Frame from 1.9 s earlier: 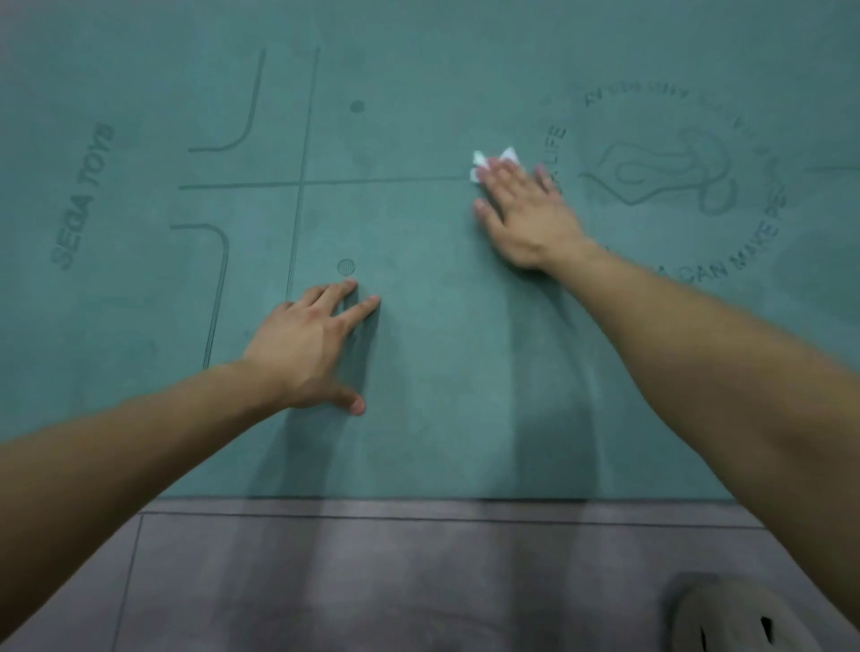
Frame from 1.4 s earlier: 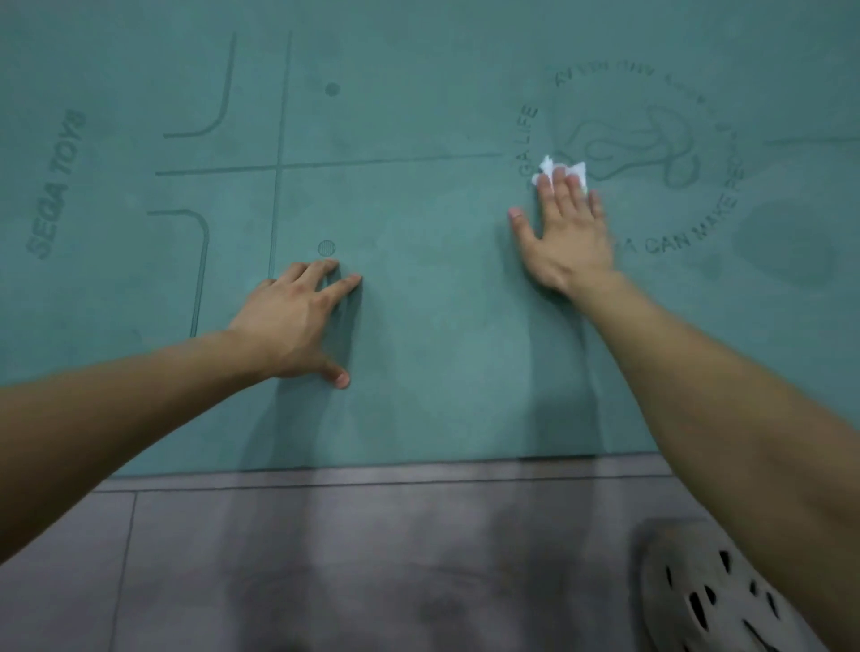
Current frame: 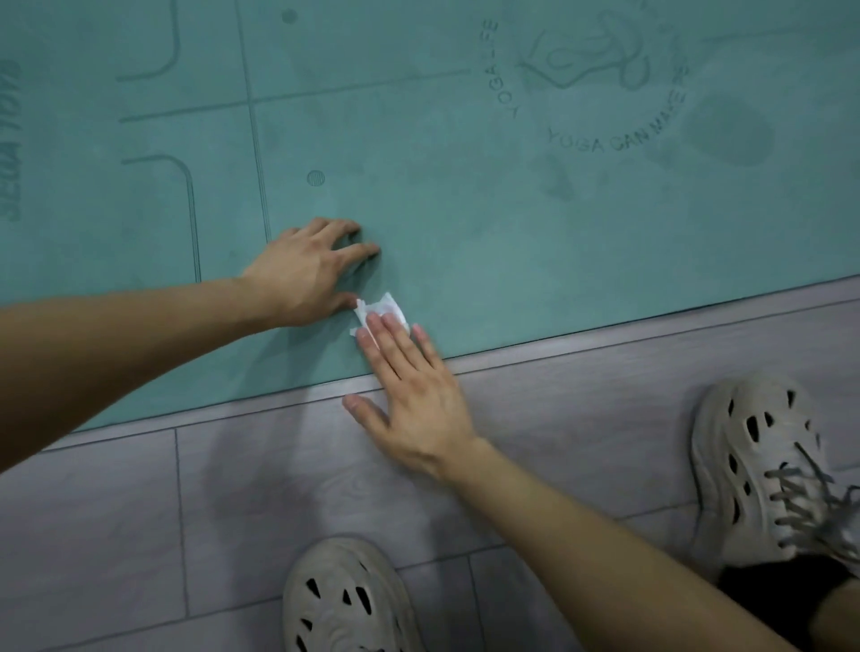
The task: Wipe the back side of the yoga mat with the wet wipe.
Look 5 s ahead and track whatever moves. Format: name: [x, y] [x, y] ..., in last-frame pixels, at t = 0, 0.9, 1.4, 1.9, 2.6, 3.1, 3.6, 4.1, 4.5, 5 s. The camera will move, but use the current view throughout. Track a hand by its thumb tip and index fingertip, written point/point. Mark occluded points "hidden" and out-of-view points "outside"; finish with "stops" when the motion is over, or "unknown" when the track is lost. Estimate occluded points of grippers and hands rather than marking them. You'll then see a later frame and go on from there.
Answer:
white wet wipe: [380, 316] [509, 277] [518, 237] [552, 179] [537, 186] [513, 160] [480, 140] [505, 54] [510, 53] [540, 48]
left hand: [362, 304]/[377, 242] [456, 279]/[464, 193] [457, 277]/[455, 167] [464, 272]/[440, 152] [453, 206]/[434, 159] [456, 190]/[435, 117] [466, 222]/[405, 133] [467, 217]/[412, 118] [469, 215]/[412, 115] [472, 216]/[417, 113]
right hand: [355, 386]/[368, 323] [474, 358]/[488, 292] [510, 318]/[489, 256] [545, 245]/[518, 196] [511, 260]/[514, 204] [494, 242]/[487, 186] [490, 201]/[456, 167] [502, 113]/[482, 74] [500, 108]/[490, 72] [547, 85]/[547, 56]

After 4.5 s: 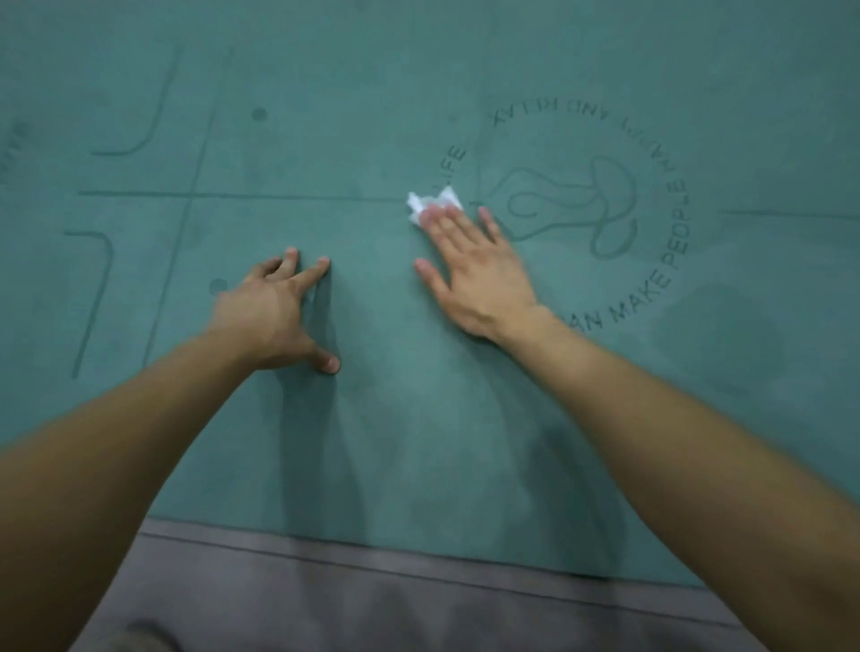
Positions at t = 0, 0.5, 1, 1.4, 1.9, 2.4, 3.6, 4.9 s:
white wet wipe: [434, 206] [481, 201] [556, 168] [556, 160] [536, 161] [480, 228] [483, 265] [549, 201]
left hand: [353, 370]/[329, 244] [353, 374]/[332, 244] [349, 368]/[327, 262] [466, 334]/[448, 232] [468, 327]/[458, 218] [422, 332]/[434, 233] [415, 350]/[427, 225] [417, 349]/[430, 222]
right hand: [421, 257]/[434, 208] [489, 239]/[511, 198] [496, 296]/[493, 251] [558, 208]/[525, 206] [521, 208]/[514, 163] [487, 241]/[491, 236] [476, 231]/[497, 211] [528, 226]/[557, 180]

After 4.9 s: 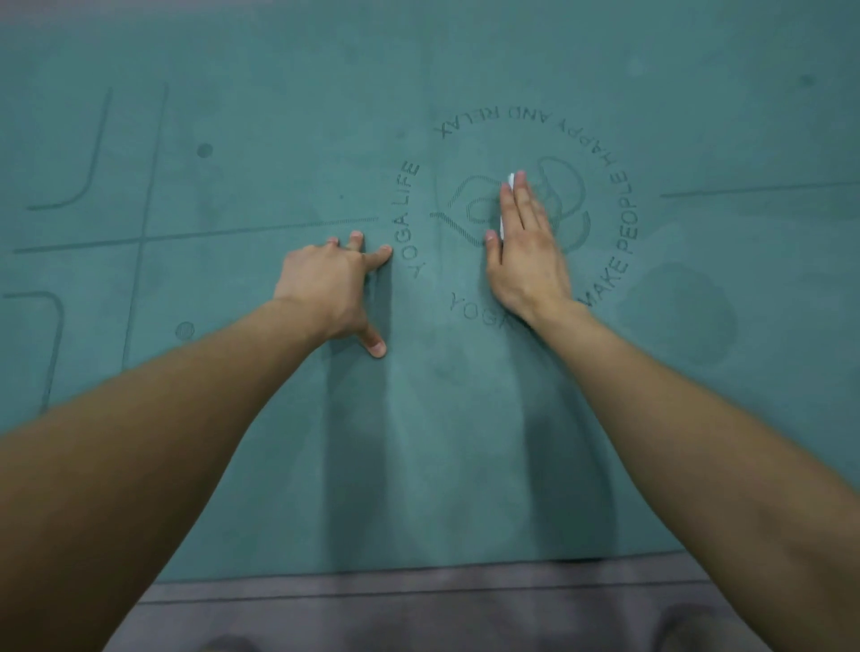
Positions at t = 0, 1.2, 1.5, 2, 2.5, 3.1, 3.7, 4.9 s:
white wet wipe: [508, 204] [459, 246] [426, 237] [445, 215] [579, 199] [437, 295] [434, 357] [586, 390]
left hand: [401, 364]/[397, 238] [400, 365]/[397, 236] [399, 362]/[397, 236] [386, 320]/[365, 282] [386, 324]/[369, 286] [376, 358]/[368, 312] [332, 466]/[387, 328] [327, 464]/[376, 378]
right hand: [491, 230]/[512, 183] [432, 312]/[448, 250] [404, 302]/[413, 244] [437, 273]/[444, 218] [551, 247]/[572, 204] [413, 358]/[429, 299] [384, 403]/[402, 339] [503, 401]/[560, 353]

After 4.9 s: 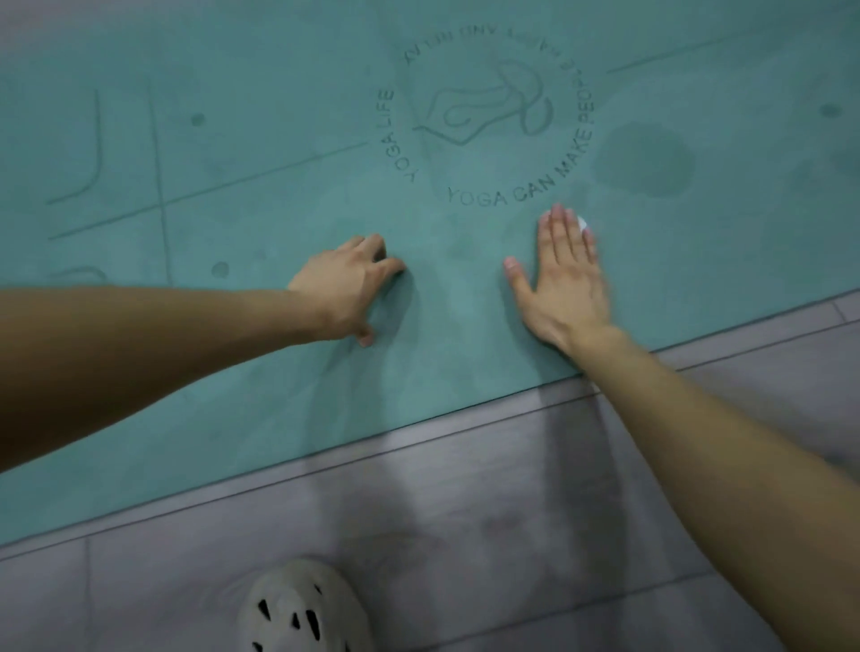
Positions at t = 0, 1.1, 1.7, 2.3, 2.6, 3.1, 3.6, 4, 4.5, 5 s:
white wet wipe: [578, 224] [391, 354] [333, 350] [357, 352] [592, 283] [648, 284] [653, 280] [681, 227] [665, 167] [628, 104]
left hand: [372, 348]/[398, 269] [346, 381]/[347, 299] [296, 439]/[264, 345] [289, 380]/[284, 338] [387, 325]/[385, 290] [484, 320]/[471, 247] [446, 349]/[472, 244] [447, 351]/[471, 246] [473, 320]/[469, 207] [477, 314]/[462, 180]
right hand: [511, 258]/[550, 213] [362, 434]/[373, 362] [300, 432]/[317, 356] [334, 429]/[339, 360] [527, 324]/[576, 274] [574, 322]/[624, 275] [580, 324]/[628, 273] [623, 271]/[655, 218] [610, 212]/[638, 163] [578, 159]/[601, 109]

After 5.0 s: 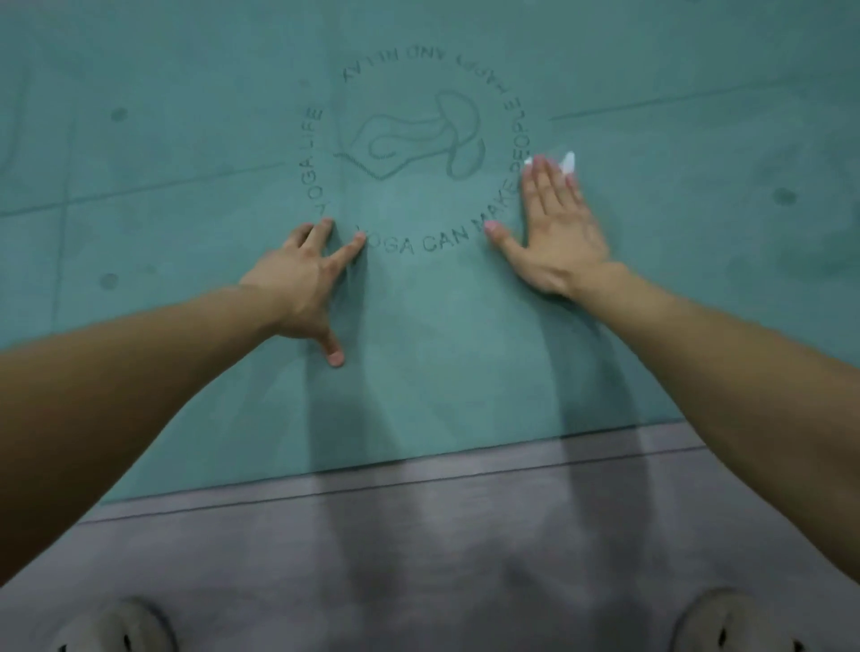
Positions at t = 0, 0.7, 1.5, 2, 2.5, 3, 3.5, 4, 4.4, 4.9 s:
white wet wipe: [555, 164] [427, 184] [439, 109] [373, 154] [420, 193] [511, 145] [609, 111] [616, 110] [618, 124] [492, 224]
left hand: [355, 372]/[368, 223] [344, 373]/[359, 223] [399, 337]/[340, 216] [401, 335]/[341, 214] [398, 335]/[343, 213] [398, 337]/[345, 213] [464, 358]/[440, 221] [474, 356]/[442, 214] stops
right hand: [491, 218]/[533, 162] [425, 256]/[403, 199] [415, 158]/[415, 108] [362, 212]/[355, 167] [414, 260]/[400, 204] [483, 209]/[488, 149] [558, 152]/[582, 106] [563, 150]/[589, 113] [557, 170]/[589, 125] [468, 291]/[476, 233]

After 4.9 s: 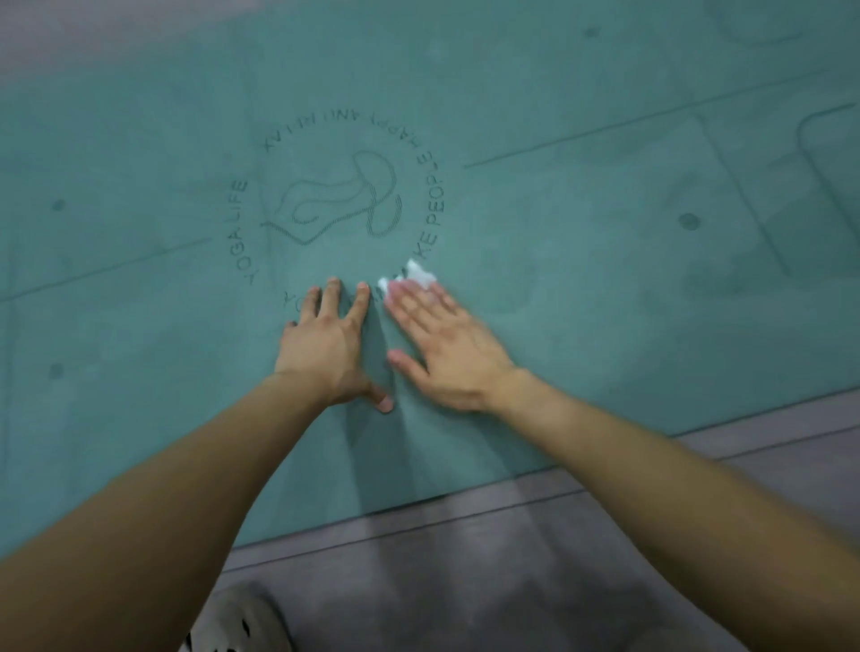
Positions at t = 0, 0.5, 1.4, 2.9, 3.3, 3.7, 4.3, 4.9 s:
white wet wipe: [410, 278] [438, 302] [475, 315] [408, 437] [457, 420] [616, 373] [497, 353] [607, 227]
left hand: [405, 407]/[364, 271] [405, 410]/[367, 273] [400, 410]/[366, 292] [375, 387]/[371, 326] [427, 375]/[420, 334] [479, 369]/[466, 327] [464, 373]/[428, 273] [467, 377]/[430, 275]
right hand: [392, 347]/[399, 287] [433, 370]/[426, 304] [455, 378]/[458, 317] [374, 515]/[391, 443] [418, 490]/[447, 422] [545, 415]/[597, 361] [501, 429]/[484, 360] [562, 281]/[576, 232]

